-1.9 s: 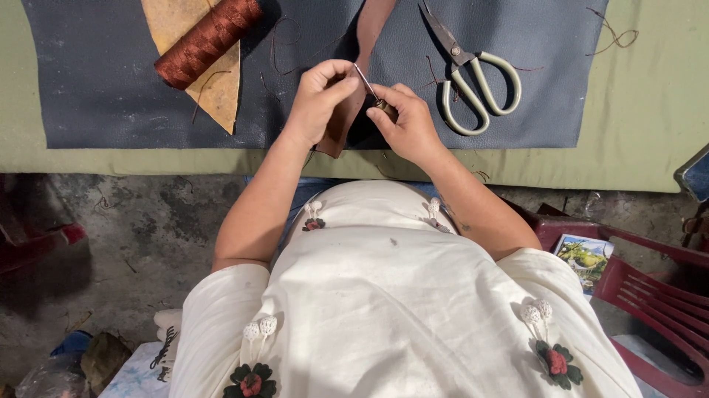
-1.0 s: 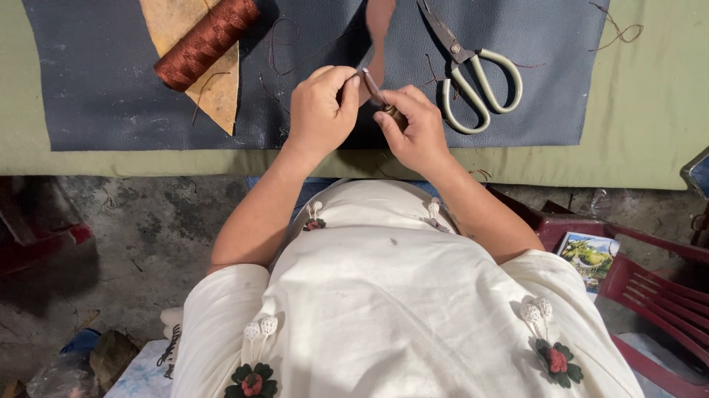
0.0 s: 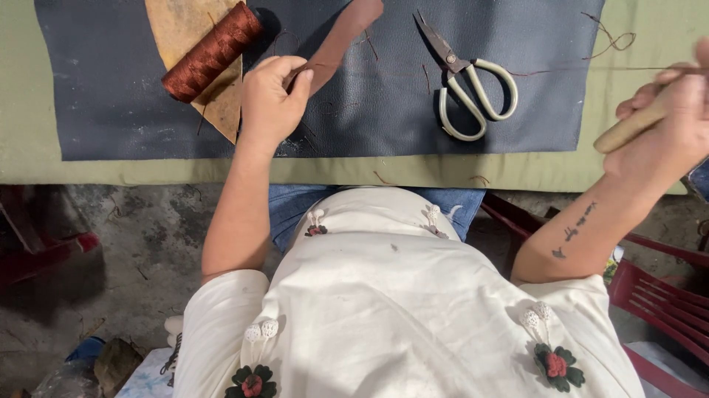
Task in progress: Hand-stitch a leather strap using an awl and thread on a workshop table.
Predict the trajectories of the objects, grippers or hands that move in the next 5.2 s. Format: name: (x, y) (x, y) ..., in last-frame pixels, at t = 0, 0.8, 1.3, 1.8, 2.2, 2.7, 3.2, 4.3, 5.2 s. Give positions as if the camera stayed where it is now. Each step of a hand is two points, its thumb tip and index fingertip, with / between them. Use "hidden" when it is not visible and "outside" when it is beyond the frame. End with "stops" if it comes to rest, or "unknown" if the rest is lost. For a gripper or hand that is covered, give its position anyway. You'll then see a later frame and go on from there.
brown leather strap: (316, 72) (333, 48) (392, 80) (414, 66) (356, 53) (360, 73) (362, 69) (358, 77) (360, 77)
wooden-handled awl: (648, 115) (502, 94) (428, 108) (437, 96) (416, 108) (393, 114) (387, 116) (380, 120) (379, 120)
length of brown stitching thread: (498, 73) (392, 77) (302, 75) (323, 70) (381, 68) (346, 49) (348, 50) (350, 55) (353, 58)
left hand: (306, 72)/(311, 70) (308, 51)/(322, 49) (370, 82)/(384, 74) (390, 101)/(385, 95) (329, 61)/(349, 50) (330, 76)/(338, 78) (343, 72)/(345, 79) (338, 82)/(342, 89) (343, 81)/(349, 83)
right hand: (688, 83)/(696, 44) (477, 88)/(477, 59) (415, 79)/(406, 79) (417, 79)/(432, 73) (392, 104)/(396, 90) (380, 125)/(383, 97) (384, 124)/(382, 99) (378, 130)/(376, 105) (378, 129)/(375, 107)

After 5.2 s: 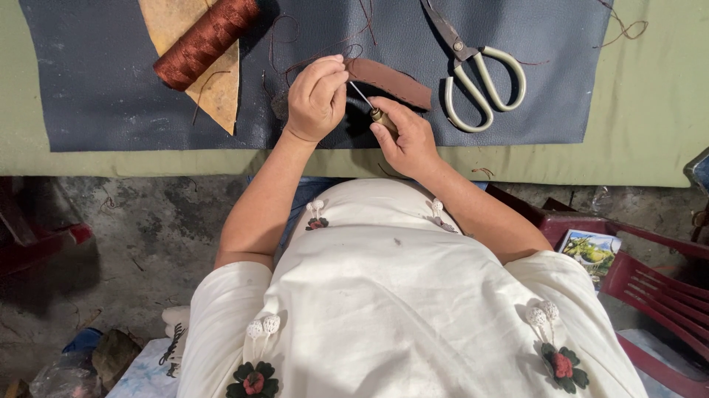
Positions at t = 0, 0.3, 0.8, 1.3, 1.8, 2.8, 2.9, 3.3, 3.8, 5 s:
brown leather strap: (357, 69) (359, 62) (361, 69) (369, 70) (372, 82) (368, 57) (365, 58) (369, 47) (370, 48) (370, 62)
wooden-handled awl: (377, 114) (379, 108) (380, 113) (389, 116) (391, 123) (383, 109) (381, 103) (375, 94) (377, 96) (377, 105)
length of brown stitching thread: (350, 49) (350, 46) (333, 53) (355, 51) (329, 57) (304, 57) (294, 62) (299, 61) (289, 67) (287, 67)
left hand: (339, 73)/(346, 75) (346, 72)/(346, 75) (350, 82)/(351, 87) (358, 71)/(352, 75) (367, 96)/(368, 99) (351, 66)/(356, 66) (351, 63)/(353, 56) (357, 63)/(363, 37) (360, 60)/(360, 38) (363, 67)/(366, 65)
right hand: (376, 124)/(373, 100) (375, 117)/(371, 96) (376, 121)/(373, 94) (388, 122)/(371, 102) (384, 136)/(377, 109) (377, 118)/(371, 83) (376, 112)/(373, 75) (372, 104)/(371, 68) (375, 100)/(369, 69) (373, 111)/(369, 75)

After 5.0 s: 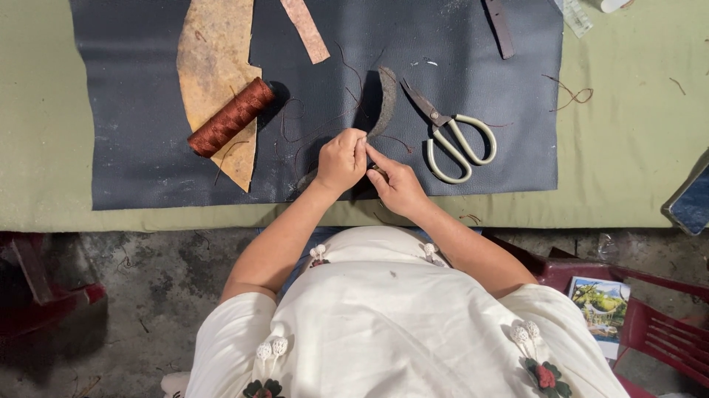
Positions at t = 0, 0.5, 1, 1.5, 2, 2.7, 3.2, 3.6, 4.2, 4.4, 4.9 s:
brown leather strap: (368, 135) (370, 138) (387, 141) (381, 146) (377, 144) (377, 142) (377, 146) (378, 155) (377, 146) stops
length of brown stitching thread: (299, 142) (299, 148) (379, 137) (374, 148) (373, 136) (272, 148) (284, 154) (286, 156) (287, 156) (287, 156) (297, 145)
left hand: (362, 139)/(364, 137) (366, 141)/(368, 136) (378, 138)/(401, 136) (371, 152)/(377, 150) (369, 131)/(371, 136) (155, 159)/(158, 156) (350, 157)/(355, 150) (372, 152)/(376, 151) (368, 138)/(371, 141) (364, 145)/(367, 148) (378, 156)/(374, 145)
right hand: (372, 173)/(367, 145) (375, 169)/(371, 145) (384, 177)/(383, 151) (382, 182)/(382, 158) stops

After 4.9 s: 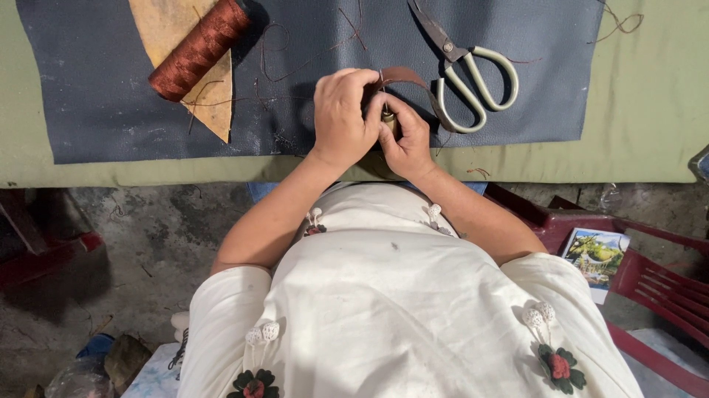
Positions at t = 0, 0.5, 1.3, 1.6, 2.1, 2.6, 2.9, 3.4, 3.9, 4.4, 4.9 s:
wooden-handled awl: (389, 116) (389, 114) (386, 111) (389, 114) (402, 116) (405, 128) (403, 118) (402, 113) (400, 106) (402, 103) (405, 97)
length of brown stitching thread: (282, 77) (281, 76) (283, 75) (281, 76) (281, 77) (279, 79) (279, 81) (279, 81) (279, 81) (278, 79) (382, 70)
left hand: (380, 92)/(375, 77) (375, 81)/(378, 79) (365, 70)/(368, 78) (365, 69)/(368, 77) (370, 73)/(374, 80) stops
right hand: (380, 124)/(382, 96) (381, 120)/(385, 94) (380, 116)/(379, 82) (383, 117)/(381, 77) (397, 121)/(390, 79) (398, 119)/(382, 87) (398, 126)/(387, 84) (395, 119)/(386, 93) (396, 106)/(388, 100) (393, 108)/(388, 99) (399, 101)/(392, 85)

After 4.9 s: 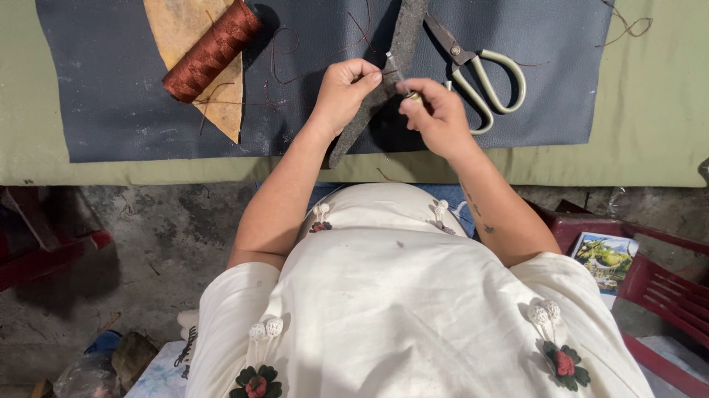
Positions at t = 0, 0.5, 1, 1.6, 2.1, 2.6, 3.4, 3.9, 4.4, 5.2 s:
brown leather strap: (388, 84) (391, 83) (305, 55) (315, 86) (307, 79) (322, 74) (319, 74) (324, 74) (366, 56) (352, 70)
wooden-handled awl: (413, 98) (495, 101) (641, 104) hidden hidden hidden hidden (507, 63) (396, 92) (489, 78)
smartphone: (705, 170) (705, 170) (705, 170) outside outside outside outside stops
length of brown stitching thread: (390, 72) (437, 77) (492, 63) (410, 67) (396, 49) (396, 49) (396, 49) (396, 49) (357, 27) (348, 111)
left hand: (380, 75)/(380, 82) (381, 79)/(381, 86) (296, 53)/(296, 48) (305, 94)/(305, 98) (300, 89)/(298, 91) (311, 80)/(310, 76) (310, 79)/(308, 78) (317, 79)/(313, 54) (356, 73)/(364, 55) (329, 74)/(337, 70)
right hand: (407, 102)/(400, 87) (494, 84)/(500, 47) (664, 69)/(704, 33) outside (705, 114)/outside outside unknown

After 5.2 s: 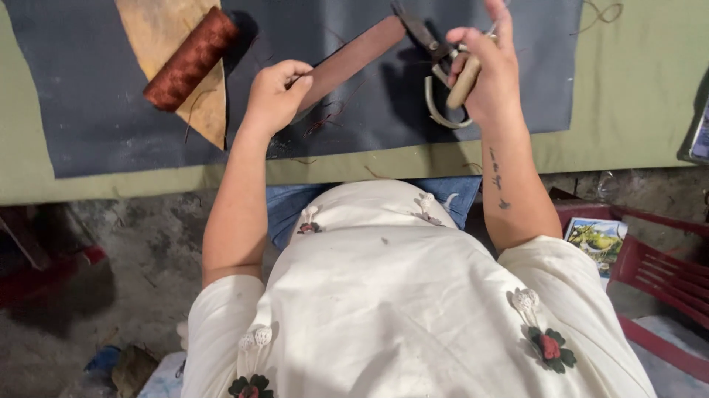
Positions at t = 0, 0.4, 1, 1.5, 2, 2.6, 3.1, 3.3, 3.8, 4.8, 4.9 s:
brown leather strap: (330, 73) (327, 80) (323, 80) (324, 80) (329, 76) (339, 70) (343, 73) (346, 75) (331, 81) (340, 87) (342, 86)
wooden-handled awl: (470, 69) (360, 111) (350, 110) (351, 110) (351, 107) (353, 105) (351, 110) (352, 112) (356, 115) stops
length of brown stitching thread: (330, 115) (324, 112) (319, 94) (319, 93) (321, 112) (340, 31) (337, 40) (338, 41) (338, 45) (330, 74) (333, 74)
left hand: (307, 78)/(315, 74) (308, 87)/(322, 78) (305, 85)/(320, 77) (307, 85)/(321, 76) (323, 73)/(313, 82) (326, 67)/(323, 76) (334, 77)/(330, 83) (337, 79)/(332, 83) (316, 91)/(316, 89) (331, 65)/(332, 73) (336, 65)/(337, 73)
right hand: (459, 39)/(472, 4) (355, 120)/(347, 93) (347, 115)/(337, 99) (348, 114)/(338, 100) (347, 109)/(334, 99) (349, 105)/(338, 89) (350, 108)/(339, 87) (350, 107)/(338, 86) (348, 119)/(343, 97) (346, 121)/(337, 96) (347, 123)/(337, 97)

